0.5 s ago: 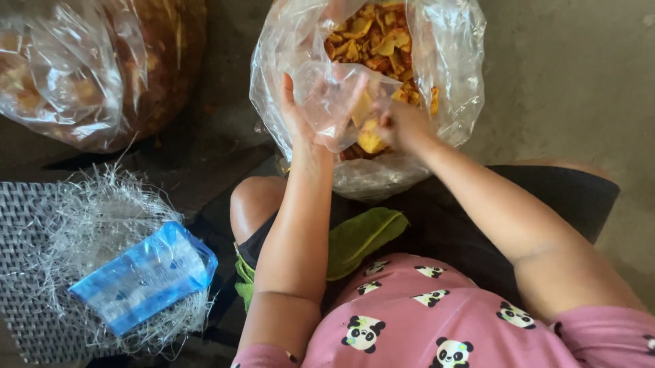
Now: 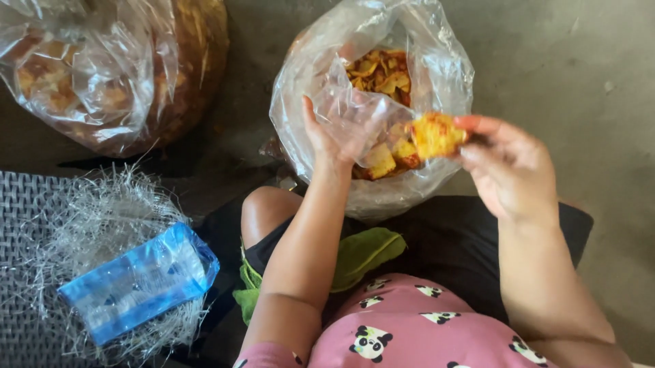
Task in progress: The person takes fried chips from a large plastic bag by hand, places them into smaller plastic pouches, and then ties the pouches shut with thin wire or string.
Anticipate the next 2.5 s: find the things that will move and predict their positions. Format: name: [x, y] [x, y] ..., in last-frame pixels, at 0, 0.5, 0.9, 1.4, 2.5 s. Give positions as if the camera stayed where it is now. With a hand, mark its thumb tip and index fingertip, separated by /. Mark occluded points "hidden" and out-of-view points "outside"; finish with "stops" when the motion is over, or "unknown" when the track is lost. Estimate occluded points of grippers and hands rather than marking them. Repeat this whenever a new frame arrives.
small clear plastic pouch: [353, 118] [365, 126] [371, 122] [374, 125] [386, 127]
orange fried chip: [437, 135] [387, 135] [380, 114] [353, 102] [375, 109]
left hand: [305, 96]/[341, 94] [309, 111]/[338, 100] [333, 97]/[359, 87] [326, 86]/[362, 77] [359, 91]/[375, 77]
right hand: [463, 150]/[464, 118] [409, 154]/[407, 138] [397, 175]/[378, 134] [419, 176]/[394, 154] [386, 195]/[374, 123]

